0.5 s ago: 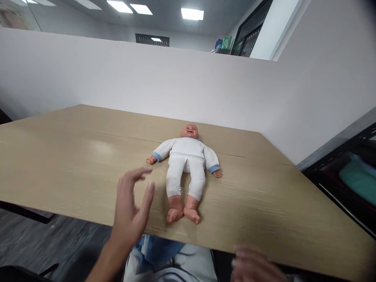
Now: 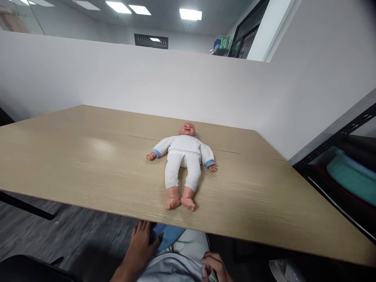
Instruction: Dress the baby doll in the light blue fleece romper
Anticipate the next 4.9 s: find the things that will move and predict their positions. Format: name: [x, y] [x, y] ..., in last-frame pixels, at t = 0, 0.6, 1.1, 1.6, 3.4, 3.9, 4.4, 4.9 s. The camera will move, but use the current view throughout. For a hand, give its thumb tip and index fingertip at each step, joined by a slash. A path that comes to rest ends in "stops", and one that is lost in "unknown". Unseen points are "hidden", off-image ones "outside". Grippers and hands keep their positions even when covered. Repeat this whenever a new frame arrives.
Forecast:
light blue fleece romper: [168, 235] [168, 235] [177, 265] [187, 244] [182, 132] [183, 124] [185, 128] [186, 129]
left hand: [158, 232]/[157, 223] [183, 258]/[183, 256] [175, 259]/[182, 245] outside [185, 137]/[189, 141] [184, 138]/[188, 140] [181, 138]/[181, 140] [179, 142]/[180, 144]

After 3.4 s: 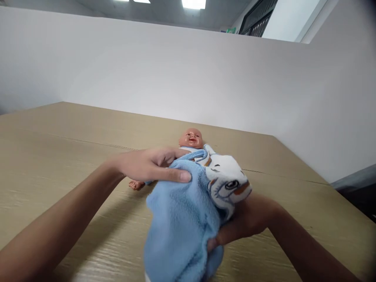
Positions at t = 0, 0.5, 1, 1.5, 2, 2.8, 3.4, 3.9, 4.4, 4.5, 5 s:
light blue fleece romper: [191, 208] hidden [205, 213] [206, 206] hidden outside outside outside [187, 275] [189, 273] outside
left hand: [192, 184]/[199, 183] [190, 184]/[198, 180] [184, 188]/[183, 186] [180, 205]/[181, 194] [195, 257]/[197, 228] [171, 227]/[171, 228] outside/[160, 264] [157, 274]/[161, 242] [156, 225]/[158, 219] [157, 224]/[158, 218] [171, 218]/[172, 188]

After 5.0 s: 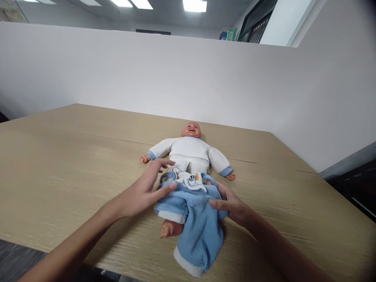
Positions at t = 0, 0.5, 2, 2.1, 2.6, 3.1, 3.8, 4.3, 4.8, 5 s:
light blue fleece romper: [195, 210] [202, 209] [200, 205] [200, 203] [197, 197] [201, 223] [202, 228] [201, 227] [201, 209] [200, 200]
left hand: [175, 183]/[176, 166] [205, 194]/[201, 191] [192, 223]/[204, 213] [195, 220]/[202, 212] [205, 210]/[206, 203] [193, 222]/[198, 204] [199, 223]/[199, 202] [189, 229]/[202, 206] [199, 218]/[205, 192] [197, 206]/[202, 195]
right hand: [209, 202]/[198, 184] [220, 202]/[210, 190] [222, 207]/[205, 195] [221, 197]/[209, 199] [213, 189]/[208, 182] [210, 241]/[214, 224] [216, 242]/[214, 226] [212, 234]/[212, 214] [217, 222]/[222, 201] [222, 210]/[218, 194]

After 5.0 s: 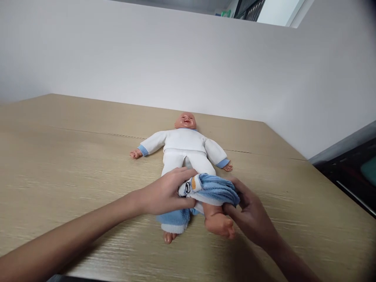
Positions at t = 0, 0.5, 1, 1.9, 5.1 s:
light blue fleece romper: [199, 196] [191, 197] [187, 187] [181, 184] [190, 185]
left hand: [195, 202]/[200, 190] [174, 195]/[176, 182] [170, 166]/[173, 164] [170, 149]/[171, 152] [166, 164]/[172, 165]
right hand: [222, 203]/[216, 188] [218, 187]/[217, 189] [206, 163]/[201, 160] [201, 154]/[198, 157] unknown

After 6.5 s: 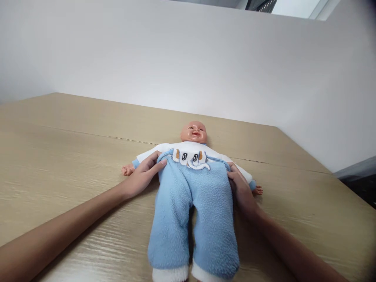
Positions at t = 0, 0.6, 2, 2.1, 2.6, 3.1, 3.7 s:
light blue fleece romper: [193, 206] [196, 203] [189, 199] [188, 198] [188, 195] [186, 198] [183, 198]
left hand: [170, 160]/[169, 165] [168, 156]/[172, 156] [163, 153]/[164, 154] [163, 154]/[164, 155] [164, 160]/[165, 161] [155, 164]/[157, 159] [153, 149]/[153, 151]
right hand: [223, 172]/[221, 173] [224, 165]/[216, 162] [170, 142]/[169, 142] [163, 148]/[160, 147] [166, 141]/[160, 137] [176, 144]/[165, 138] [170, 147]/[162, 143]

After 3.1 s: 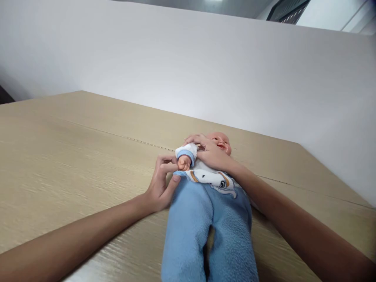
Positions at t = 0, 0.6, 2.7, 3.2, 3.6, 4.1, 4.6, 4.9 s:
left hand: [177, 177]/[180, 172] [176, 161]/[175, 161] [197, 148]/[193, 151] unknown
right hand: [195, 154]/[185, 148] [189, 157]/[181, 152] [214, 163]/[210, 159] [214, 163]/[209, 159] [214, 162]/[211, 157] [214, 162]/[211, 159] [213, 163]/[217, 163] [214, 166]/[222, 172]

